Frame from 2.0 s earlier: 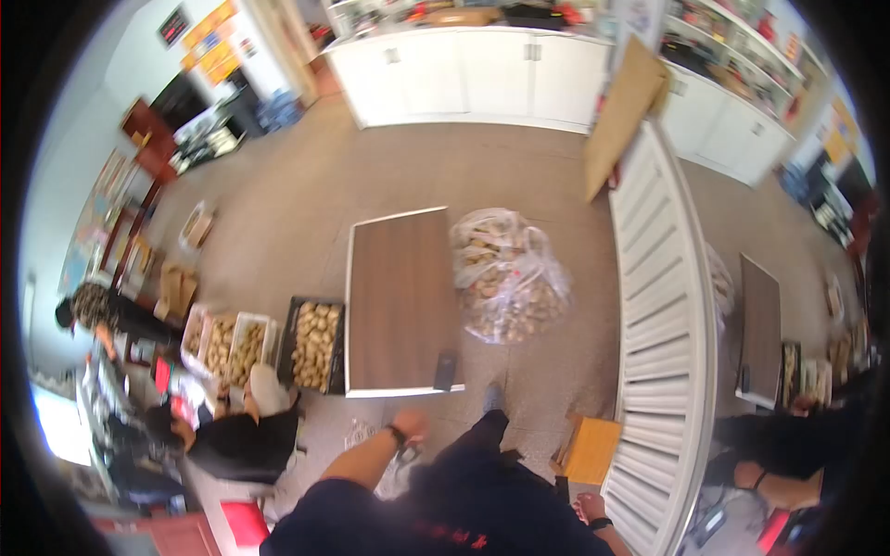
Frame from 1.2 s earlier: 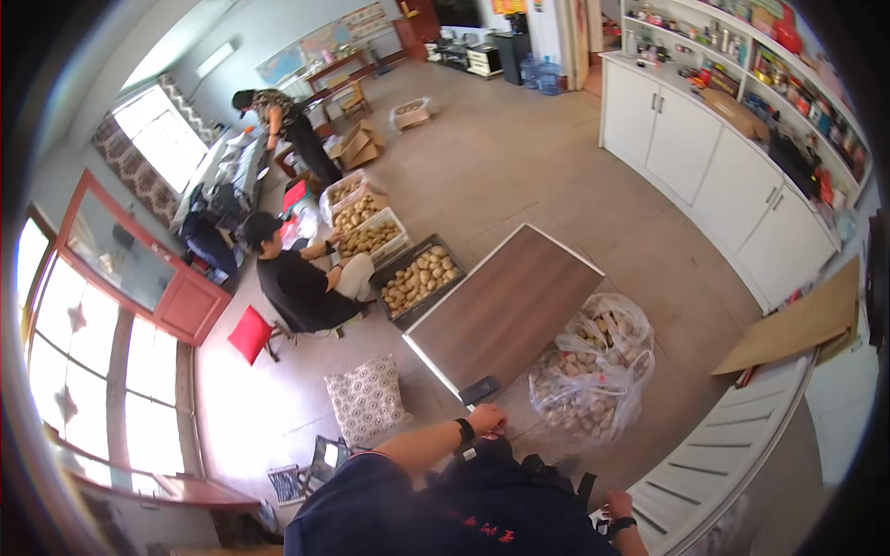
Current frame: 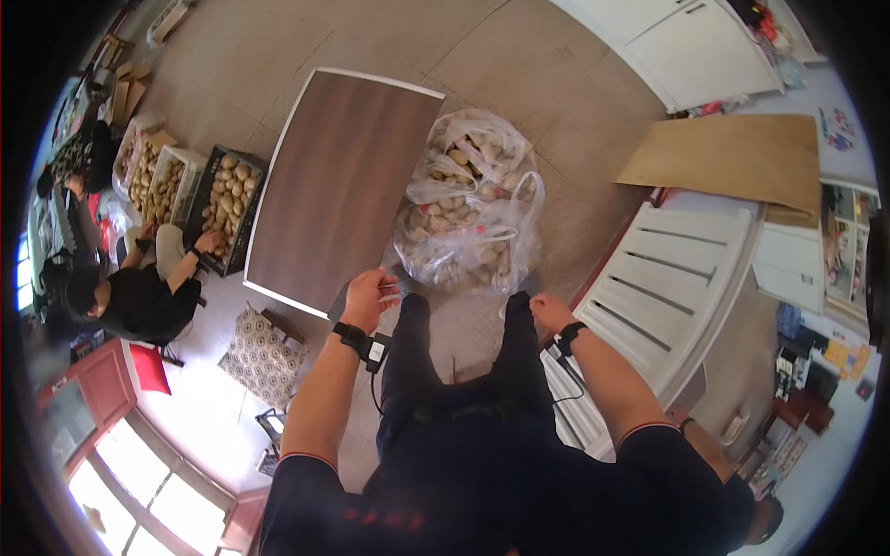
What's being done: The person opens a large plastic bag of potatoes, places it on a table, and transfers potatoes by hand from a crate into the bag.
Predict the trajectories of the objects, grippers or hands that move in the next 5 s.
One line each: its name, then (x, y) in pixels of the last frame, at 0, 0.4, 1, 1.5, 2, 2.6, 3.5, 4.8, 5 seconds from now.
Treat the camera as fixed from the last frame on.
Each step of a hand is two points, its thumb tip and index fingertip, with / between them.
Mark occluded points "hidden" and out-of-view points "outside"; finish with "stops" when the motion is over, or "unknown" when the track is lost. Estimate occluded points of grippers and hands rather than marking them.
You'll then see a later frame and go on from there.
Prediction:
large clear plastic bag of potatoes: (463, 243) (463, 243) (465, 222) (469, 216) (458, 225) (493, 243) (353, 347) (247, 233) (260, 234)
left hand: (383, 267)/(389, 272) (462, 276)/(466, 280) (477, 254)/(473, 249) (446, 281)/(457, 286) (421, 301)/(427, 309) (446, 293)/(450, 306) (201, 431)/(200, 429) (204, 333)/(202, 323) (221, 334)/(212, 322)
right hand: (532, 301)/(531, 302) (518, 240)/(522, 232) (483, 247)/(482, 249) (505, 214)/(510, 212) (497, 187)/(493, 189) (580, 304)/(579, 313) (717, 239)/(652, 312) (191, 152)/(199, 150) (210, 155)/(220, 155)

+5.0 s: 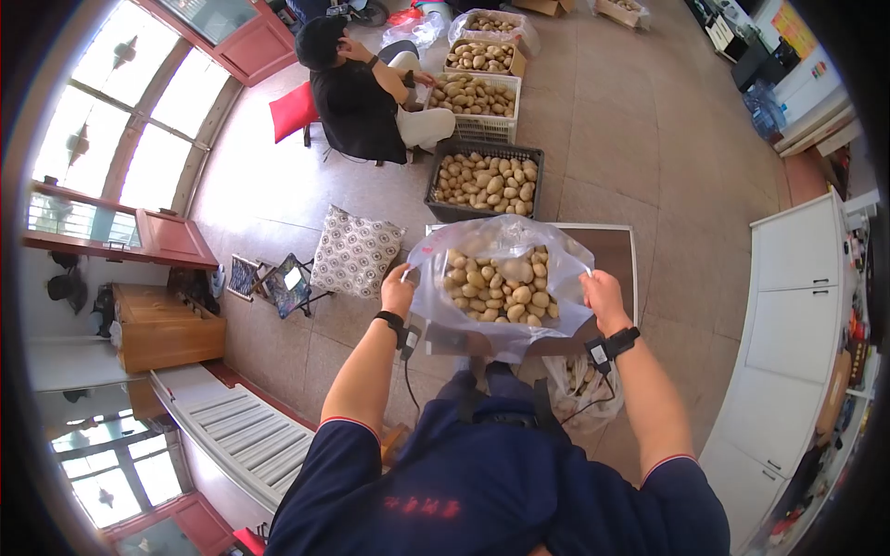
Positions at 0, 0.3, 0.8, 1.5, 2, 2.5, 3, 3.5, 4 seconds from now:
left hand: (407, 279)/(412, 262) (416, 278)/(423, 271) (402, 280)/(408, 275) (341, 283)/(345, 273) (332, 262)/(330, 266) (359, 269)/(361, 269) (389, 288)/(393, 283) (397, 294)/(399, 293) (385, 318)/(381, 317)
right hand: (582, 272)/(585, 286) (579, 284)/(581, 296) (572, 294)/(572, 304) (514, 262)/(515, 273) (544, 280)/(548, 292) (560, 288)/(559, 298) (568, 286)/(571, 294) (599, 304)/(598, 311) (639, 297)/(640, 300)

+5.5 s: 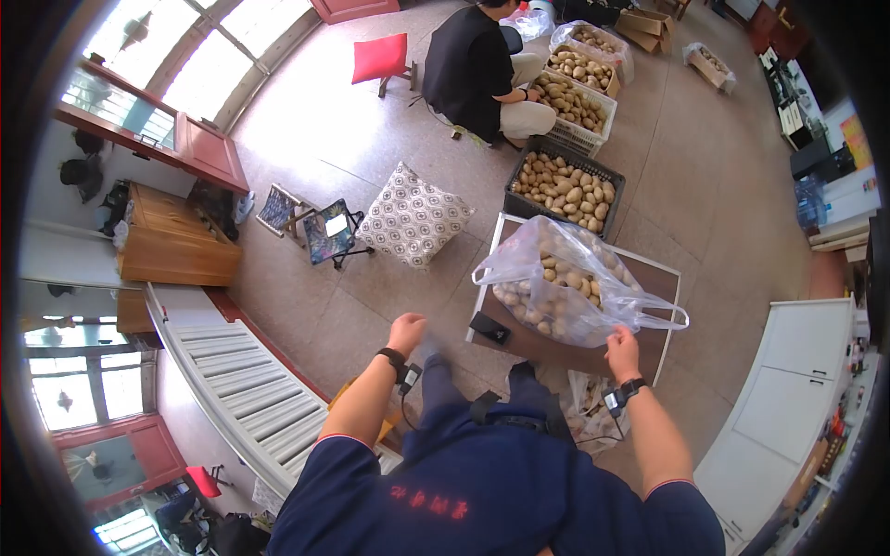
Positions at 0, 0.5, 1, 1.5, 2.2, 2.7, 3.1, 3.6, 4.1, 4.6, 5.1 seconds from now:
left hand: (422, 318)/(423, 316) (331, 326)/(335, 323) (355, 356)/(358, 357) (356, 280)/(360, 286) (427, 135)/(427, 136) (469, 130)/(468, 131) (456, 97)/(452, 101) (442, 139)/(439, 140) (514, 204)/(509, 201) (531, 216)/(528, 216) (524, 200)/(521, 203)
right hand: (611, 333)/(613, 324) (469, 381)/(473, 380) (433, 338)/(449, 346) (449, 278)/(455, 286) (478, 246)/(473, 256) (469, 220)/(466, 224) (440, 173)/(435, 180) (421, 222)/(416, 222) (453, 224)/(448, 224) (476, 233)/(477, 235) (475, 211)/(481, 211)

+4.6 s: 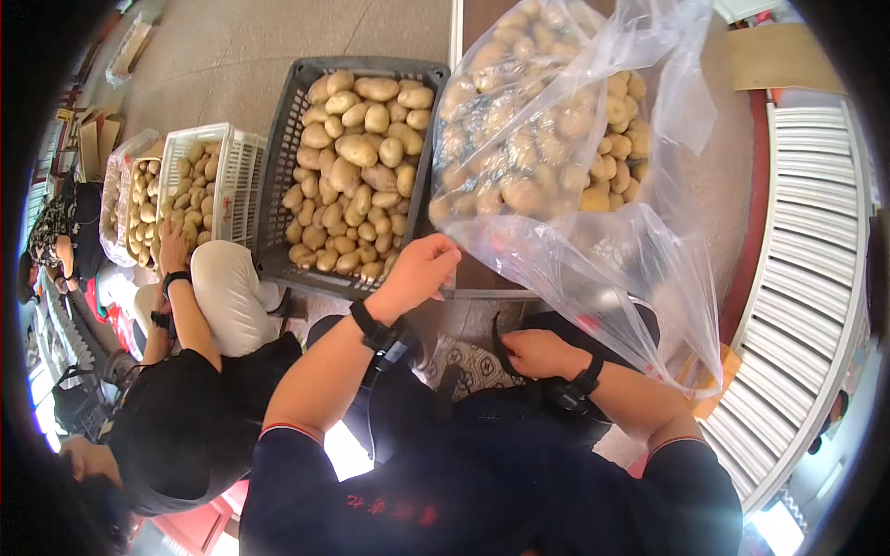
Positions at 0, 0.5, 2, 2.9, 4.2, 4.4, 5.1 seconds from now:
large clear plastic bag of potatoes: (549, 139) (549, 139) (549, 139) (549, 139) (552, 126) (554, 136) (558, 156)
left hand: (458, 254)/(456, 260) (443, 301)/(450, 305) (441, 193)/(436, 191) (449, 206)/(436, 201) (452, 190)/(438, 180) (469, 195)/(450, 178) (482, 220)/(460, 188)
right hand: (512, 354)/(510, 347) (502, 405)/(498, 393) (568, 410)/(565, 408) (581, 450)/(571, 443) (557, 241)/(588, 212) (559, 247)/(577, 247) (577, 326)/(587, 324)

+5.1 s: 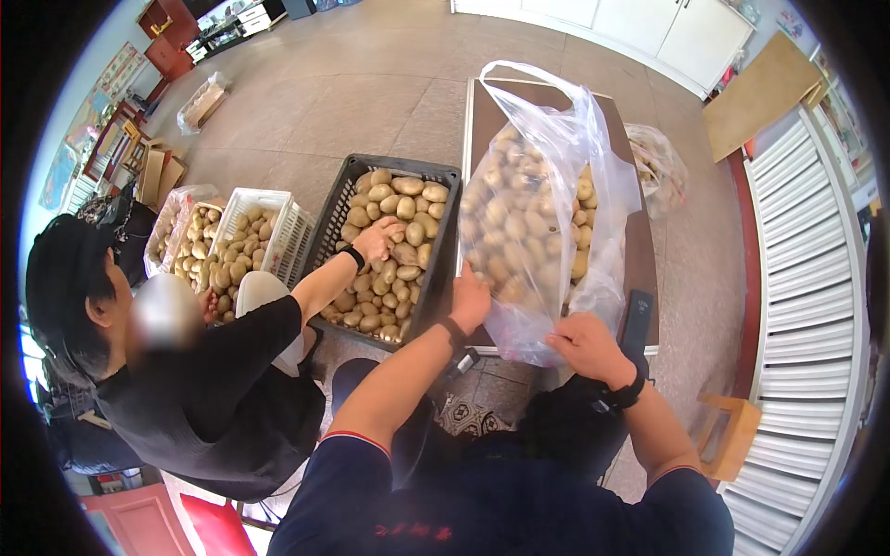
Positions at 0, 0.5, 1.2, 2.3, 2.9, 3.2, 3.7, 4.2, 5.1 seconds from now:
large clear plastic bag of potatoes: (538, 229) (542, 230) (537, 235) (554, 248) stops
low brown table with white trim: (556, 227) (556, 227) (556, 227) (556, 227) (564, 224) (564, 229) (562, 242) (561, 245) (552, 236)
left hand: (480, 281)/(464, 257) (477, 290)/(461, 276) (451, 284)/(448, 293) (459, 297)/(454, 299) (459, 297)/(457, 296) (456, 297)/(452, 295) (458, 309)/(447, 307) (458, 316)/(451, 316) (555, 297)/(566, 284)
right hand: (551, 336)/(562, 339) (546, 331)/(551, 324) (542, 292)/(545, 276) (669, 286)/(673, 288) (656, 314)/(652, 327) (651, 322)/(646, 332) (654, 336)/(644, 349) (654, 340)/(646, 354) (508, 323)/(504, 302)

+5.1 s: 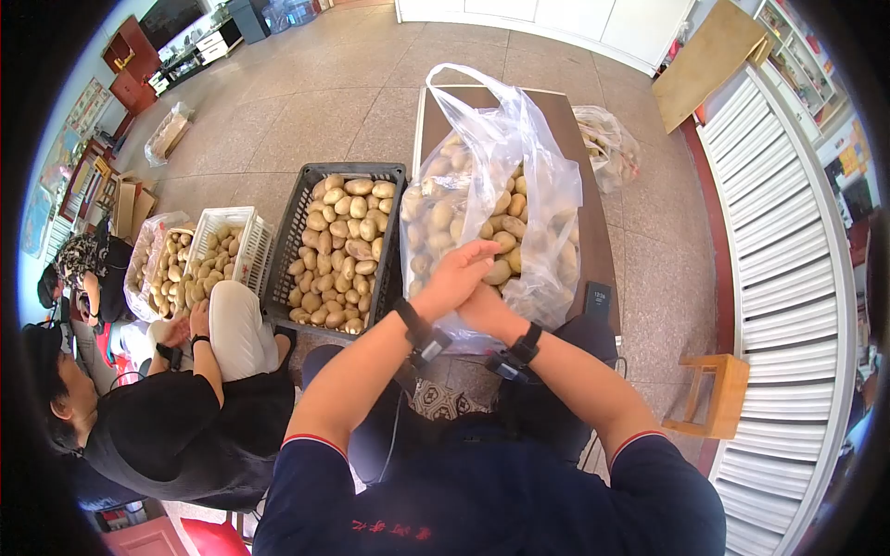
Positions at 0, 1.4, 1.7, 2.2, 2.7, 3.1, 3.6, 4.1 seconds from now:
large clear plastic bag of potatoes: (491, 215) (487, 236) (476, 234) stops
potato: hidden hidden hidden hidden (488, 292) (489, 313) (387, 296) (374, 261)
left hand: (489, 259)/(499, 246) (437, 291)/(435, 284) (429, 271)/(429, 264) (386, 271)/(392, 269) (338, 279)/(348, 275) (340, 284)/(352, 281) (374, 273)/(393, 275) (360, 245)/(371, 247)
right hand: (450, 291)/(446, 274) (504, 301)/(504, 296) (496, 283)/(492, 262) (498, 283)/(491, 263) (487, 296)/(489, 270) (481, 296)/(475, 296) (386, 278)/(391, 297) (448, 250)/(451, 260)

